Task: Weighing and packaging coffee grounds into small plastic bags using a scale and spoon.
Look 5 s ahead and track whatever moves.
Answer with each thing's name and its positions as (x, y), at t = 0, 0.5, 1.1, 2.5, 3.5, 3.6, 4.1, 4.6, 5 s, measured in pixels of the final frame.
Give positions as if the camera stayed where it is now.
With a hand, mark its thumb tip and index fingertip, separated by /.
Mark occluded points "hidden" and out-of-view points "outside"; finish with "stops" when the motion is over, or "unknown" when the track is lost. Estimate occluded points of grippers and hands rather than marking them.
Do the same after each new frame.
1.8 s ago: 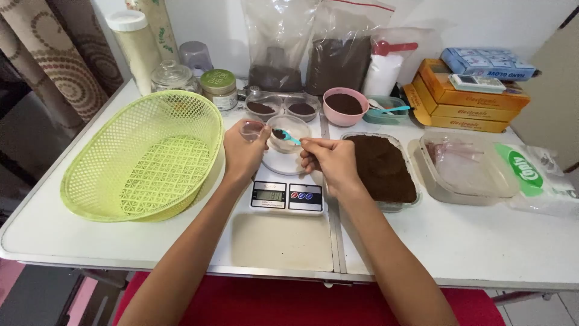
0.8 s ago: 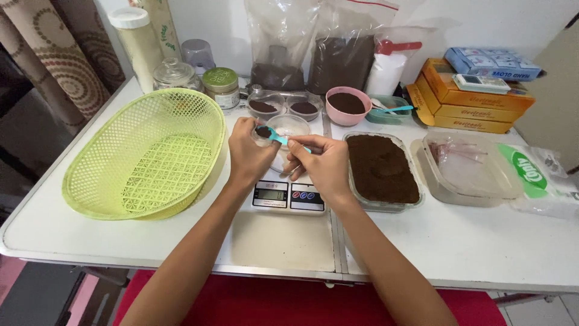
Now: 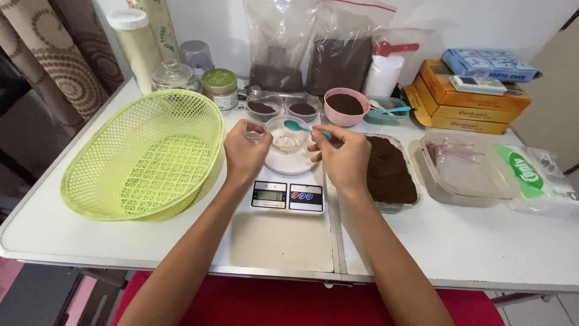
teal plastic spoon: (307, 129) (297, 142) (395, 122) hidden (430, 161) stops
small clear zip bag: (254, 135) (255, 130) (258, 128) (342, 141) (333, 151) (333, 153) (353, 143) (361, 147) (353, 145)
clear plastic cup: (288, 135) (292, 128) (298, 124) (384, 103) (395, 145) (394, 147) (413, 117) (376, 121) (359, 118)
left hand: (269, 135)/(263, 132) (273, 131)/(268, 125) (277, 128)/(269, 123) (363, 122)/(357, 126) (361, 142)/(349, 141) (360, 145)/(348, 142) (365, 147)/(359, 144) (377, 159)/(363, 147) (377, 150)/(361, 142)
right hand: (313, 133)/(314, 127) (303, 144)/(298, 142) (403, 111)/(399, 120) (426, 126)/(433, 110) (394, 184)/(380, 97) (393, 185)/(372, 113) (416, 155)/(394, 92) (386, 146)/(353, 113) (386, 138)/(342, 111)

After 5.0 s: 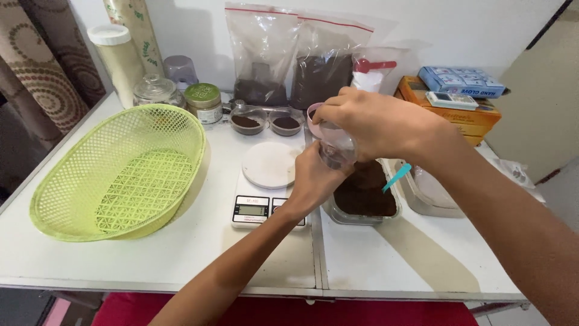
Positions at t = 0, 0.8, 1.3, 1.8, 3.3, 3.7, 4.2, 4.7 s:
small clear zip bag: (332, 158) (275, 120) (259, 130) (220, 98) (281, 126) (298, 129) (296, 128) (300, 117)
clear plastic cup: (333, 134) (289, 145) (273, 154) (272, 161) stops
left hand: (355, 164)/(339, 155) (291, 118)/(273, 94) (272, 125)/(271, 109) (236, 84)/(229, 69) (294, 109)/(285, 100) (299, 120)/(288, 109) (295, 117)/(286, 107) (304, 98)/(297, 94)
right hand: (362, 153)/(319, 126) (292, 160)/(317, 116) (251, 183)/(280, 126) (194, 190)/(187, 174) (299, 112)/(307, 85) (306, 121)/(308, 100) (311, 116)/(315, 83) (315, 95)/(321, 83)

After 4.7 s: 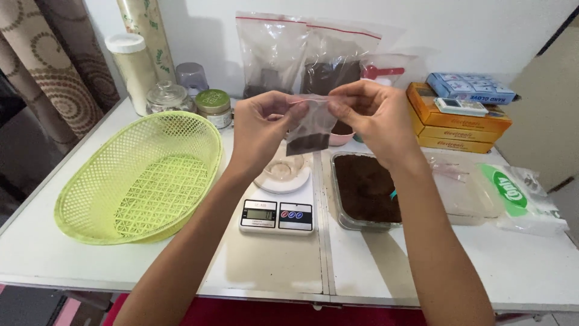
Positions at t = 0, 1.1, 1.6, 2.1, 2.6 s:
small clear zip bag: (308, 124) (268, 132) (261, 143) (193, 115) (203, 163)
left hand: (312, 106)/(306, 101) (263, 114)/(264, 107) (251, 134)/(249, 124) (189, 92)/(180, 92) (210, 148)/(202, 152)
right hand: (323, 103)/(329, 91) (280, 112)/(283, 112) (273, 126)/(280, 124) (305, 105)/(299, 120) (310, 131)/(306, 145)

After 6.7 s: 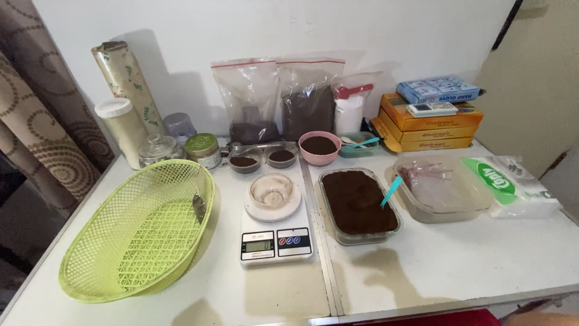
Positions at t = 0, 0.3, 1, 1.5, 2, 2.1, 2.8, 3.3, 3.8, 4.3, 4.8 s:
teal plastic spoon: (391, 192) (391, 192) (381, 198) (379, 199) (371, 185) (371, 185) (373, 184) (368, 188) (379, 182) (366, 183) (355, 171)
left hand: outside/(280, 320) (279, 228)/(260, 187) (255, 174)/(259, 165) (247, 174)/(259, 165) (236, 176)/(257, 171) (230, 173)/(255, 169) (234, 175)/(263, 175) (234, 175)/(262, 176) (235, 175)/(262, 179) stops

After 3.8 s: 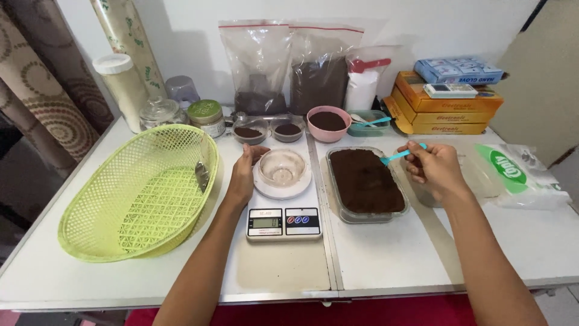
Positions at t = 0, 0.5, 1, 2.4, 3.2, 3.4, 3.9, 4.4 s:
teal plastic spoon: (400, 155) (389, 153) (376, 142) (379, 158) (309, 151) (353, 153) (377, 195) (375, 192)
right hand: (407, 142)/(402, 150) (402, 147)/(397, 151) (387, 141)/(386, 139) (394, 154)/(389, 154) (324, 153)/(320, 148) (372, 155)/(366, 153) (396, 200)/(387, 191) (397, 195)/(390, 189)

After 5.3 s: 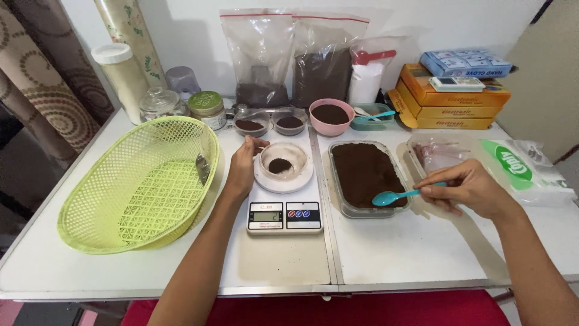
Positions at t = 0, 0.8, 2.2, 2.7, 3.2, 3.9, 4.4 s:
teal plastic spoon: (404, 195) (390, 151) (314, 149) (309, 146) (400, 148) (364, 148) (388, 166)
right hand: (424, 194)/(415, 188) (403, 152)/(397, 149) (330, 145)/(328, 145) (323, 152)/(319, 143) (411, 154)/(411, 147) (379, 151)/(378, 141) (402, 170)/(398, 162)

